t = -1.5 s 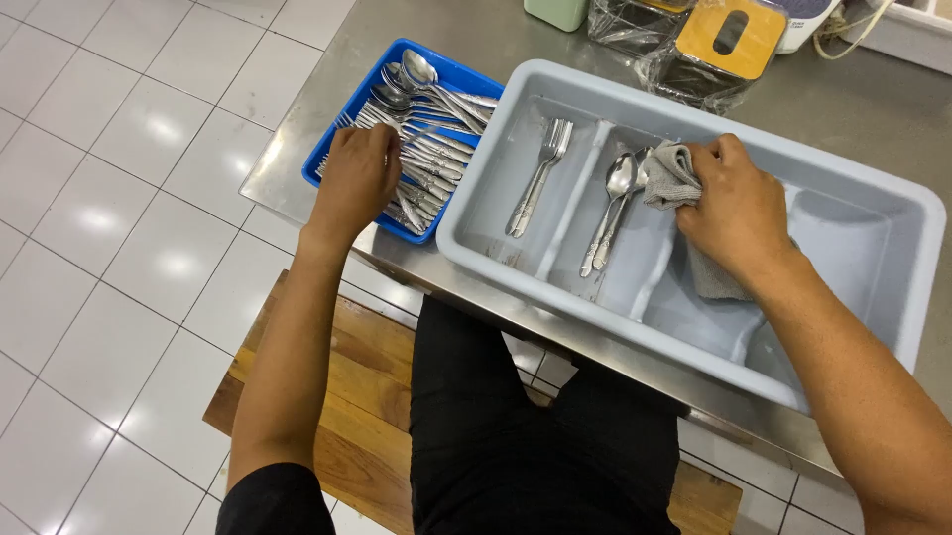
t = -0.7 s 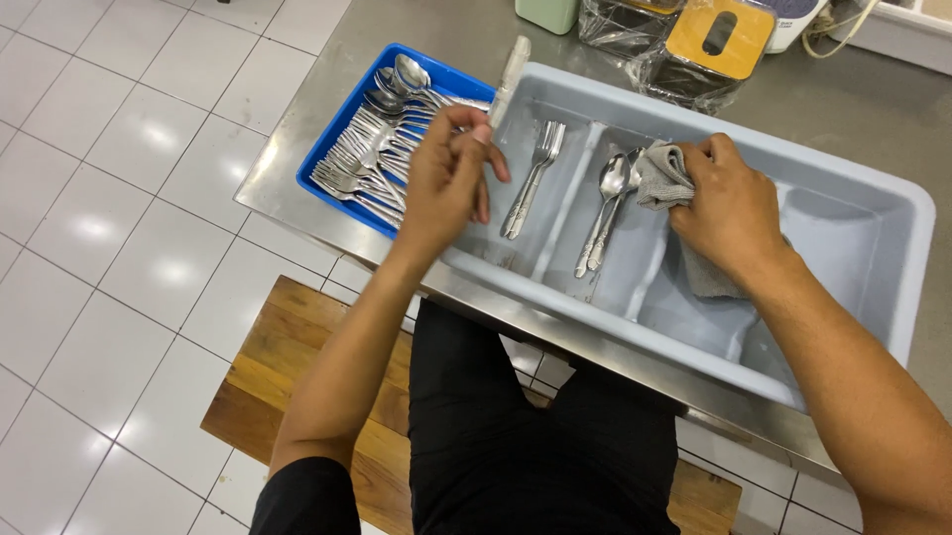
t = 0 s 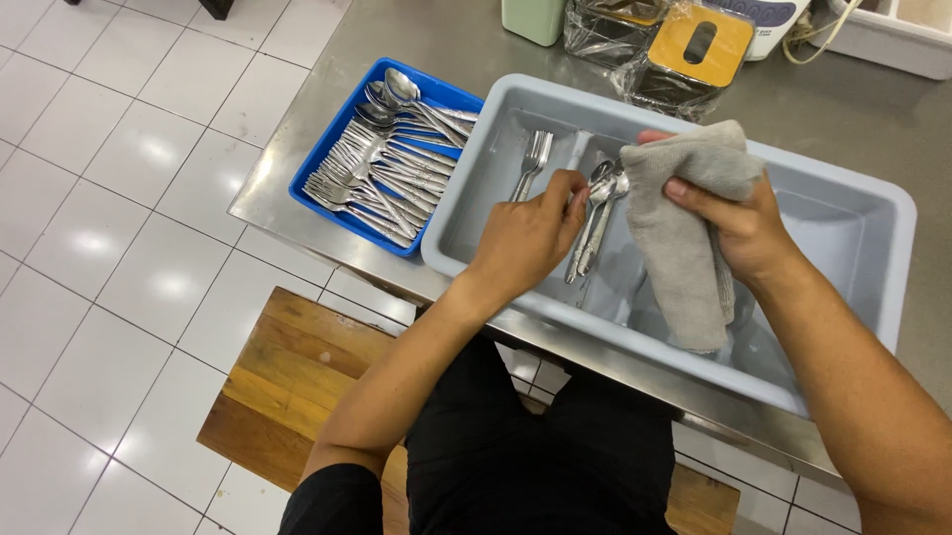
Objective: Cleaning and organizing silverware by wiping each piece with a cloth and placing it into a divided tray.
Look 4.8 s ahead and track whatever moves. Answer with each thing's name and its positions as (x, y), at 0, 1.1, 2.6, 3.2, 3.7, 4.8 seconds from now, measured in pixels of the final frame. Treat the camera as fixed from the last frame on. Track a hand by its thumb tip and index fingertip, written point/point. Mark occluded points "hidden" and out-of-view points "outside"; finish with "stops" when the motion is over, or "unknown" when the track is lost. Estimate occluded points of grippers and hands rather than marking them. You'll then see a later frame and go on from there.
grey cloth: (681, 223) (683, 224) (678, 200) (659, 190) (657, 192) (649, 204)
steel fork: (607, 184) (588, 214) (596, 186) stops
left hand: (583, 199)/(577, 188) (591, 238)/(543, 250) (573, 216)/(560, 233) (576, 227)/(562, 240) stops
right hand: (665, 191)/(649, 139) (673, 182)/(667, 158) (684, 186)/(664, 139) (661, 185)/(656, 155) (661, 200)/(654, 163) (658, 210)/(647, 168)

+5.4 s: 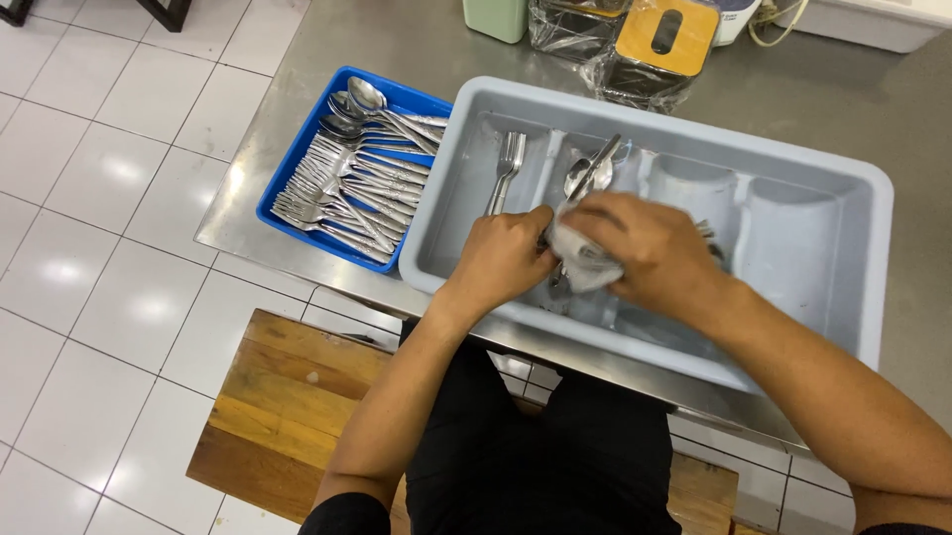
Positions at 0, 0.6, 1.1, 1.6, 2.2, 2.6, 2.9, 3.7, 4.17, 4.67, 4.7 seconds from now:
grey cloth: (586, 259) (590, 251) (639, 195) (640, 190) (630, 205) (652, 183) (587, 246) (625, 200) (596, 241) (591, 249) (585, 257)
steel fork: (574, 193) (578, 191) (575, 203) (573, 205) (570, 209) (575, 208) (578, 191) (568, 211) (579, 198) (583, 193) (579, 199)
right hand: (602, 263)/(567, 221) (601, 259)/(569, 217) (651, 206)/(633, 162) (653, 203)/(638, 158) (636, 213)/(621, 174) (655, 192)/(646, 153) (606, 253)/(574, 215) (641, 218)/(622, 172) (611, 252)/(583, 209) (607, 257)/(581, 216) (600, 267)/(570, 226)

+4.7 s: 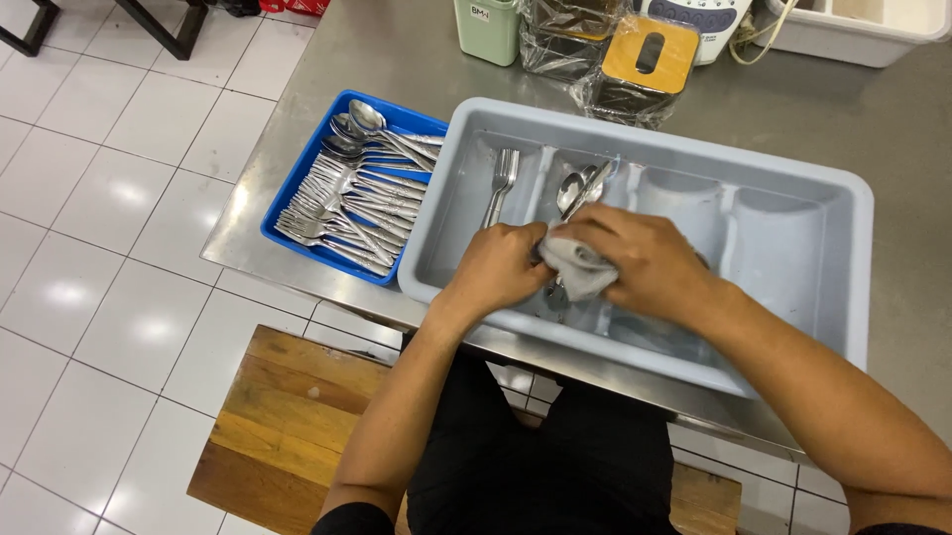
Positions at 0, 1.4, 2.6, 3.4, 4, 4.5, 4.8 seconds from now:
grey cloth: (579, 266) (641, 197) (585, 242) (593, 234) (578, 249) (616, 205) (580, 249)
right hand: (593, 276)/(564, 236) (640, 203)/(625, 165) (606, 249)/(576, 213) (608, 244)/(583, 207) (601, 257)/(566, 220) (633, 222)/(613, 178) (602, 257)/(567, 219)

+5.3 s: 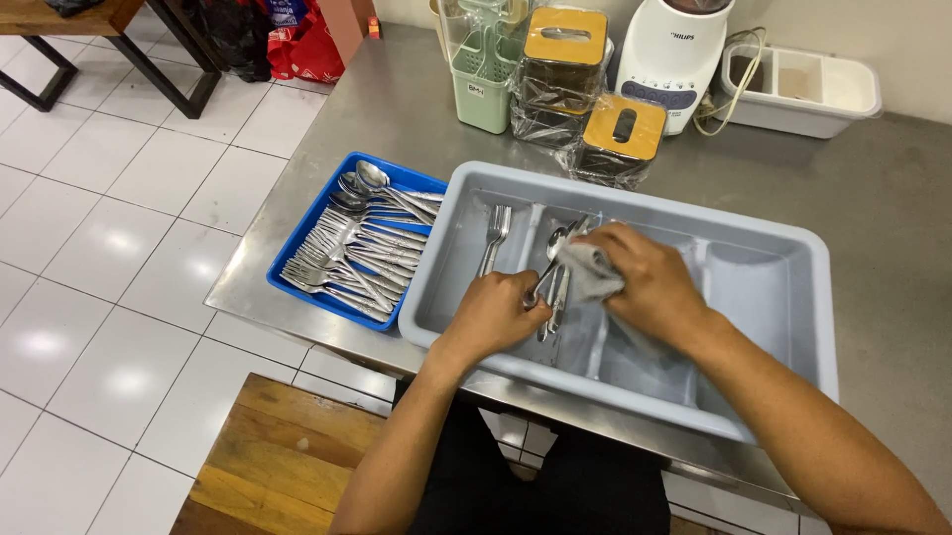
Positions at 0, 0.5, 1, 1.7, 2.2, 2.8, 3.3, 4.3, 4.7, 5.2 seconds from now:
grey cloth: (591, 272) (614, 253) (576, 291) (633, 239) (620, 248) (614, 239) (587, 273) (633, 276) (607, 247) (561, 294)
steel fork: (549, 270) (555, 270) (560, 254) (552, 260) (565, 247) (561, 262) (559, 254) (552, 266) (555, 270) (567, 249)
left hand: (537, 301)/(527, 307) (539, 304)/(530, 313) (536, 300)/(530, 306) (538, 275)/(541, 269) (544, 282)/(546, 285) (540, 296)/(544, 294) (541, 290)/(542, 292) (558, 293)/(532, 299) (547, 296)/(531, 299) (535, 298)/(523, 302)
right hand: (607, 285)/(585, 248) (621, 268)/(608, 230) (596, 299)/(564, 262) (637, 247)/(621, 208) (623, 254)/(605, 218) (632, 260)/(618, 219) (606, 288)/(577, 246) (602, 248)/(599, 219) (620, 265)/(608, 225) (584, 307)/(552, 267)

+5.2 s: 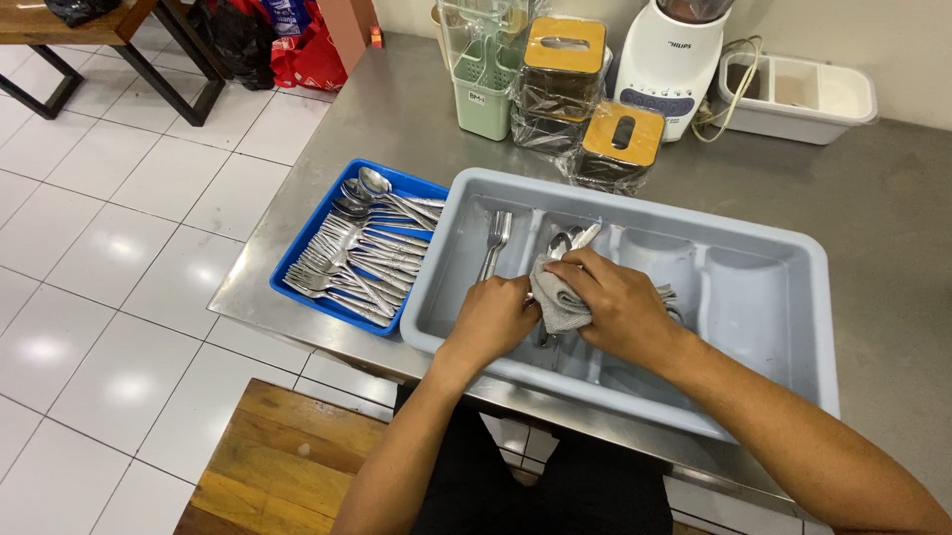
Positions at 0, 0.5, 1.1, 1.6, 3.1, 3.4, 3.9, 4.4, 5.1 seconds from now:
grey cloth: (561, 297) (608, 245) (553, 312) (613, 240) (589, 264) (586, 270) (609, 245) (576, 278) (586, 267)
steel fork: (567, 253) (560, 275) (567, 259) (560, 275) (551, 280) (550, 280) (559, 274) (544, 285) (550, 278)
left hand: (535, 301)/(523, 305) (551, 301)/(532, 311) (526, 313)/(539, 272) (537, 312)/(543, 283) (537, 313)/(542, 257) stops
right hand: (584, 310)/(552, 271) (630, 268)/(618, 224) (577, 321)/(547, 288) (629, 266)/(620, 220) (615, 288)/(595, 244) (609, 294)/(587, 245) (629, 269)/(613, 224) (607, 296)/(576, 257) (616, 290)/(590, 247)

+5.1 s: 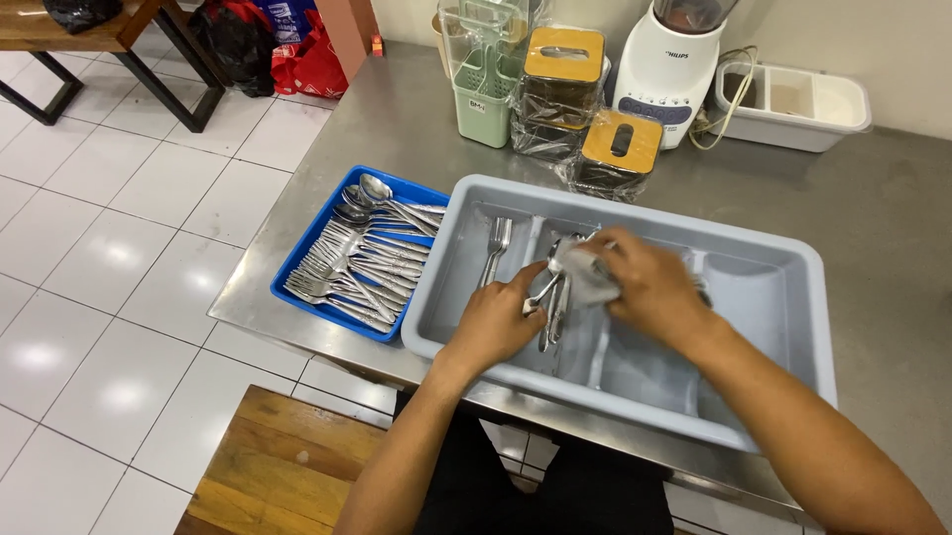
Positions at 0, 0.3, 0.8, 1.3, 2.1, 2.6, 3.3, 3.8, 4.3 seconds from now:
grey cloth: (586, 273) (625, 238) (646, 227) (632, 238) (621, 253) (579, 274) (600, 255) (582, 269) (560, 297)
steel fork: (550, 284) (562, 273) (576, 269) (538, 289) (546, 272) (547, 283) (551, 283) (548, 282) (567, 252)
left hand: (537, 316)/(541, 267) (550, 298)/(549, 295) (554, 290)/(561, 279) (540, 279)/(554, 267) (534, 284)/(550, 285) (540, 297)/(551, 301) (540, 299)/(552, 309) (536, 298)/(549, 306) (530, 292)/(545, 301)
right hand: (615, 296)/(590, 253) (643, 263)/(630, 219) (657, 241)/(645, 202) (639, 254)/(628, 212) (621, 260)/(610, 223) (602, 289)/(584, 254) (618, 274)/(599, 233) (606, 290)/(587, 248) (579, 306)/(556, 276)

